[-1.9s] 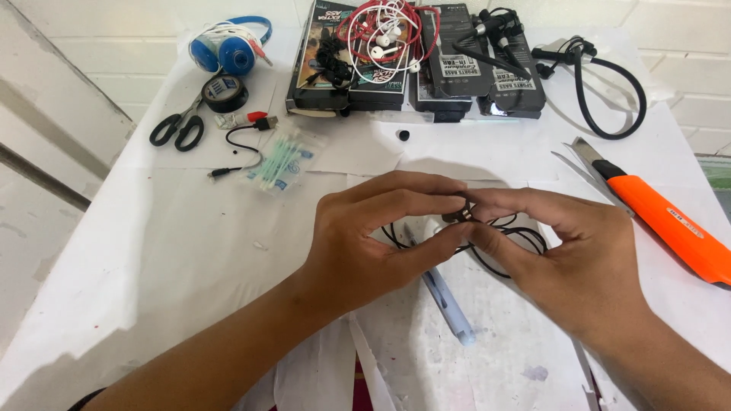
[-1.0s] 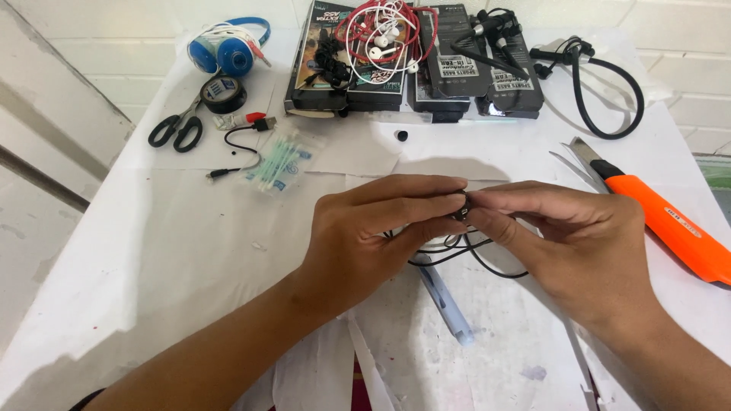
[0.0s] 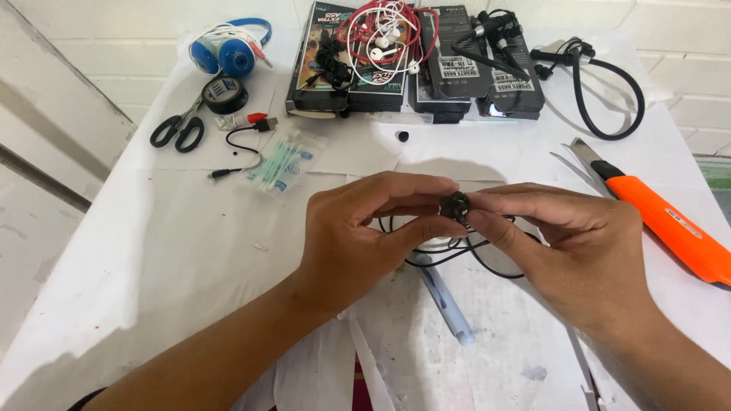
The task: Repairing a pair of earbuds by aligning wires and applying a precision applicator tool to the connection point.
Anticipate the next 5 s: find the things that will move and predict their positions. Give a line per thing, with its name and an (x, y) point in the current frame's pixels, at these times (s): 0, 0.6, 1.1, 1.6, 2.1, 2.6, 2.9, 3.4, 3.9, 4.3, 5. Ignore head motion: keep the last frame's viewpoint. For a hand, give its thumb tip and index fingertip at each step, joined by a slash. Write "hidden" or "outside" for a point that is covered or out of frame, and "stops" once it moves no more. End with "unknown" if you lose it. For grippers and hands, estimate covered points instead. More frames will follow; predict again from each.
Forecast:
left hand: (456, 230)/(446, 186) (454, 227)/(443, 190) (454, 229)/(443, 192) (456, 227)/(447, 197) (462, 230)/(447, 196) (466, 236)/(453, 196) (464, 229)/(458, 197) (466, 227)/(467, 193) (459, 225)/(467, 186) (455, 221)/(462, 190) (455, 226)/(459, 204)

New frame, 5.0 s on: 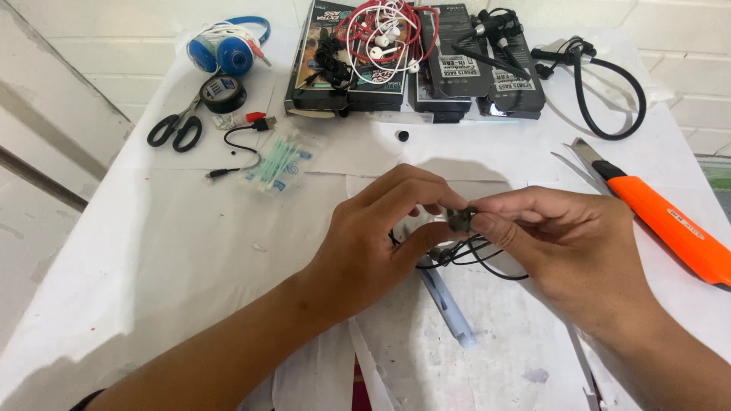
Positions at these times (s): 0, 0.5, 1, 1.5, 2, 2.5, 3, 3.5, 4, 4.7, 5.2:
right hand: (477, 222)/(474, 206) (479, 222)/(471, 208) (479, 225)/(469, 211) (476, 226)/(468, 216) (476, 227)/(465, 217) (478, 214)/(471, 209) (479, 220)/(479, 198) (476, 219)/(477, 208) (476, 218)/(478, 220) (480, 220)/(482, 233) (476, 218)/(483, 218)

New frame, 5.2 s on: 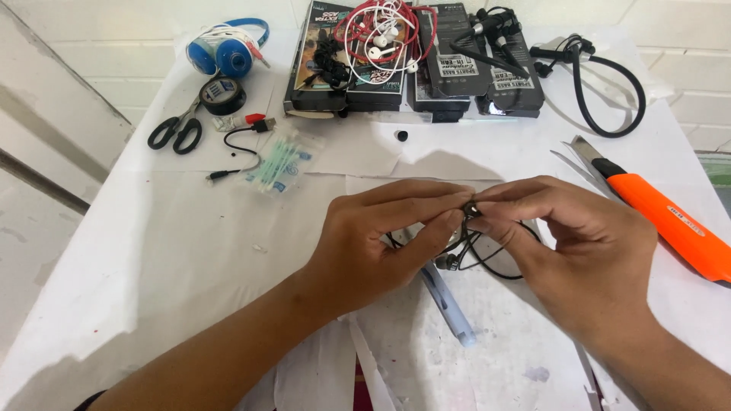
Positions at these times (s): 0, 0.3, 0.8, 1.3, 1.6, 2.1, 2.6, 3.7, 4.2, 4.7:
black wired earbuds: (469, 212) (475, 217) (481, 222) (479, 212) (477, 213) (475, 215) (473, 218) (472, 217) (471, 219) (468, 239)
left hand: (454, 218)/(469, 198) (457, 223)/(471, 203) (460, 223)/(476, 209) (461, 230)/(464, 207) (461, 230)/(463, 217) (458, 229)/(464, 217) (467, 237)/(471, 201) (453, 233)/(470, 199) (452, 237)/(471, 206) (455, 241)/(473, 205)
right hand: (476, 217)/(483, 217) (475, 227)/(494, 209) (480, 240)/(502, 209) (487, 234)/(489, 193) (490, 241)/(487, 193) (486, 226)/(474, 210) (480, 226)/(475, 214) (469, 226)/(462, 237) (469, 228)/(463, 252) (479, 225)/(467, 237)

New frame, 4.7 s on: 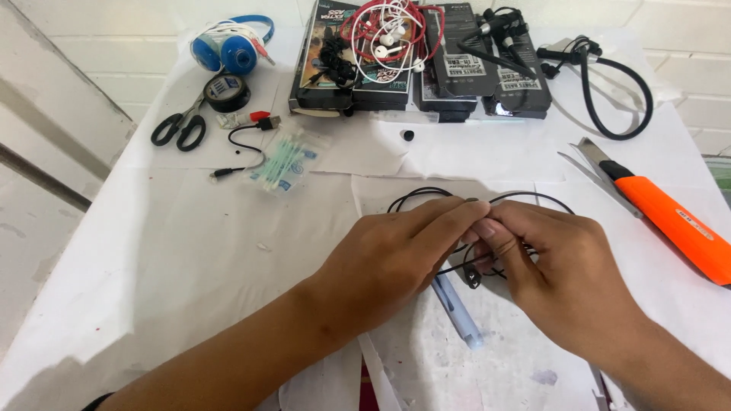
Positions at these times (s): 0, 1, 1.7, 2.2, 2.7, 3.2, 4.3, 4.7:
black wired earbuds: (474, 240) (474, 237) (489, 208) (491, 214) (486, 215) (474, 213) stops
left hand: (461, 242)/(480, 206) (460, 235)/(482, 205) (446, 215)/(466, 193) (464, 259)/(471, 214) (471, 232)/(471, 209) (452, 205)/(452, 202) (471, 229)/(469, 215) (462, 221)/(463, 218)
right hand: (485, 226)/(472, 238) (481, 222)/(469, 241) (501, 194)/(474, 214) (521, 181)/(489, 201) (521, 179)/(492, 201) (507, 194)/(472, 200) (488, 211)/(478, 225) (486, 211)/(472, 231)

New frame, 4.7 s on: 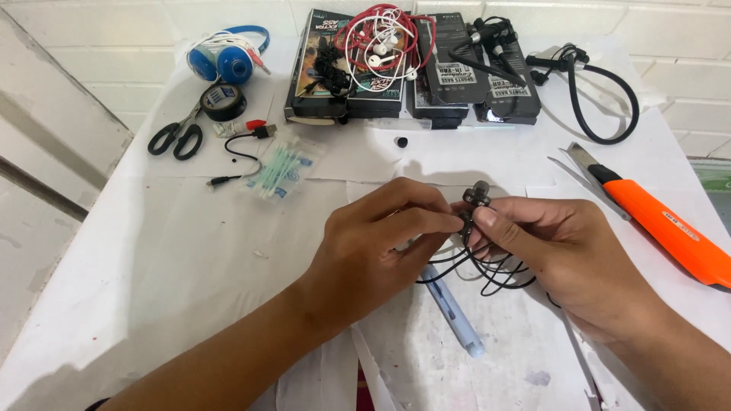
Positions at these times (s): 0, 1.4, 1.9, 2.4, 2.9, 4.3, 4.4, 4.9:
left hand: (456, 226)/(456, 224) (461, 236)/(463, 205) (457, 230)/(463, 207) (449, 211)/(455, 191) (458, 223)/(470, 186) (465, 233)/(460, 179) (465, 235)/(459, 178) (463, 229)/(454, 195)
right hand: (479, 216)/(467, 236) (472, 226)/(464, 238) (469, 224)/(458, 227) (472, 225)/(464, 239) (465, 239)/(450, 239) (478, 218)/(465, 213) (479, 217)/(463, 211) (489, 210)/(468, 201)

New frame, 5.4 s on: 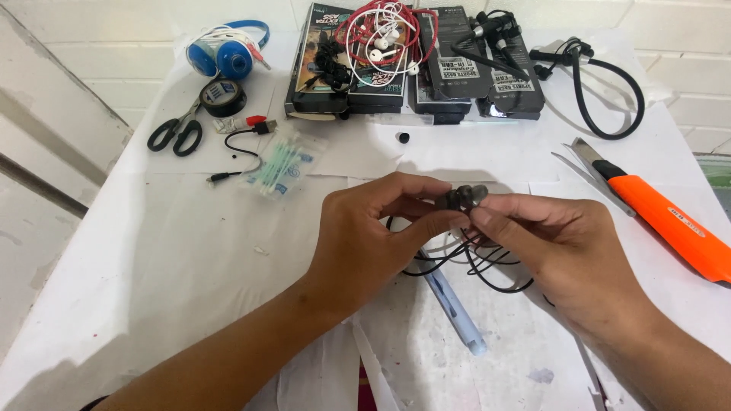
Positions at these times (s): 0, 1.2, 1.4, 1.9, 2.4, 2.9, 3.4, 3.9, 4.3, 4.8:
black wired earbuds: (464, 201) (470, 210) (474, 209) (472, 213) (471, 218) (471, 219) (471, 211) (471, 211) (468, 212) (459, 214)
left hand: (460, 223)/(450, 190) (473, 235)/(462, 199) (474, 231)/(471, 196) (473, 238)/(473, 201) (476, 238)/(474, 203) (474, 240)/(472, 207) (469, 231)/(470, 196) (472, 229)/(466, 198) (471, 230)/(460, 202) (473, 236)/(457, 200)
right hand: (481, 218)/(471, 204) (471, 222)/(469, 249) (475, 224)/(474, 245) (471, 231)/(466, 241) (474, 229)/(482, 247) (473, 229)/(478, 246) (473, 227)/(476, 240) (470, 223)/(469, 232) (469, 226)/(471, 230) (469, 229)/(472, 231)

